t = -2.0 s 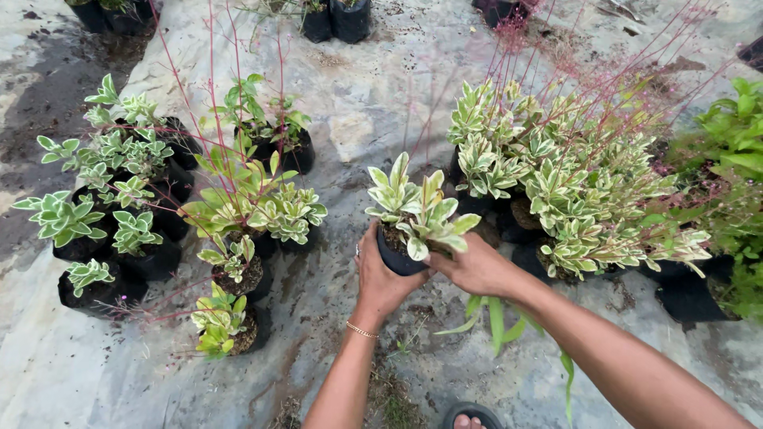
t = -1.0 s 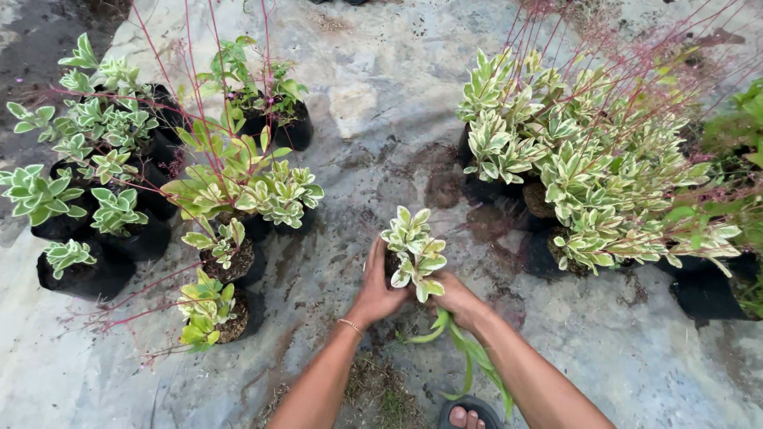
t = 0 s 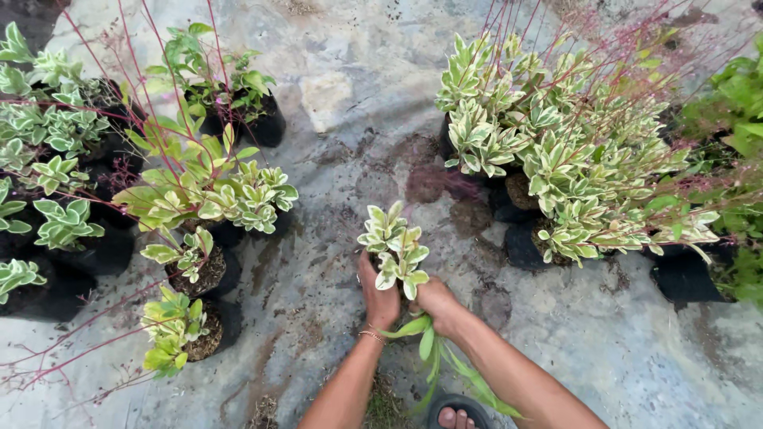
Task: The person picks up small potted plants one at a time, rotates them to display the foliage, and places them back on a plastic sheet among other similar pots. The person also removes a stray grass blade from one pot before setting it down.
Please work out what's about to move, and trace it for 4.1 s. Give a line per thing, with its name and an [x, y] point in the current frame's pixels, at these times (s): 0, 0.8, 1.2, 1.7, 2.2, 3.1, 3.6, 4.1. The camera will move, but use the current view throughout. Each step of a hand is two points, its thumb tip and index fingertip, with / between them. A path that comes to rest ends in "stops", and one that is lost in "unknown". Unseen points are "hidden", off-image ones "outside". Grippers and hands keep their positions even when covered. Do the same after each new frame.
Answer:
variegated plant in black bag pot: [392, 253] [402, 263] [406, 266] [405, 272] [407, 256] [425, 270] [419, 274] [405, 280]
long-bladed green grass weed: [439, 348] [402, 345] [423, 351] [451, 351] [458, 350] [430, 364] [402, 376] [390, 393]
left hand: [391, 262]/[371, 246] [397, 264]/[377, 250] [404, 269]/[385, 250] [410, 304]/[390, 260] [411, 294]/[371, 254] [419, 306]/[389, 255] [396, 290]/[390, 263] [394, 295]/[385, 271]
right hand: [407, 277]/[406, 286] [408, 284]/[401, 290] [416, 287]/[416, 291] [411, 283]/[409, 296] [404, 287]/[410, 288] [408, 299]/[407, 307] [403, 306]/[402, 312] [396, 317]/[400, 320]

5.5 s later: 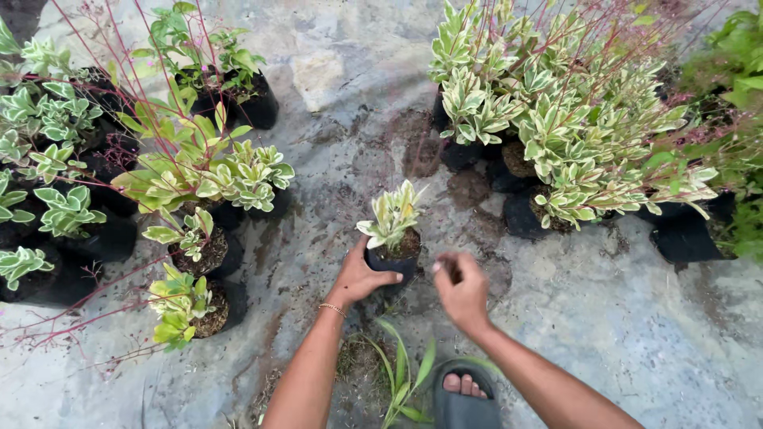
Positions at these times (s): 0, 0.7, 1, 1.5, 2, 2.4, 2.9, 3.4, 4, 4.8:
variegated plant in black bag pot: [393, 238] [389, 223] [393, 213] [402, 207] [400, 208] [380, 210] [435, 192] [398, 215] [411, 209] [400, 213]
left hand: [400, 277]/[383, 233] [404, 259]/[380, 214] [413, 257]/[377, 205] [425, 255]/[378, 207] [416, 260]/[368, 201] [413, 256]/[369, 203] [384, 237]/[379, 202] [430, 268]/[388, 205] [442, 258]/[370, 199] [420, 246]/[346, 204]
right hand: [433, 271]/[434, 263] [440, 229]/[433, 219] [420, 231]/[420, 213] [424, 224]/[425, 219] [454, 224]/[453, 209] [469, 206]/[475, 207] [414, 252]/[439, 206] [437, 260]/[446, 201] [443, 217]/[444, 206] [438, 231]/[436, 222]

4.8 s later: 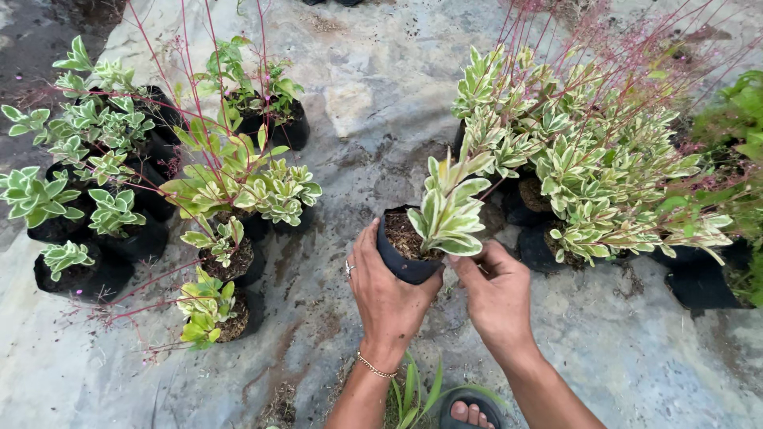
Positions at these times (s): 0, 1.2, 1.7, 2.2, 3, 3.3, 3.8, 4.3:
variegated plant in black bag pot: [423, 232] [397, 241] [332, 269] [271, 250] [289, 238] stops
variegated plant in black bag pot: [492, 149] [492, 149] [492, 149] [492, 149] [492, 149] [504, 154] [485, 160] [442, 226]
left hand: [438, 266]/[374, 220] [273, 266]/[303, 253] [312, 298]/[311, 287] [298, 313]/[284, 288] [427, 313]/[418, 268] [413, 362]/[410, 342] [417, 290]/[410, 274] [470, 285]/[448, 240]
right hand: [456, 253]/[454, 245] [407, 277]/[398, 246] [324, 301]/[351, 262] [270, 272]/[286, 237] [463, 222]/[471, 202] [496, 188]/[508, 175] [483, 193]/[490, 192] [477, 250]/[480, 246]

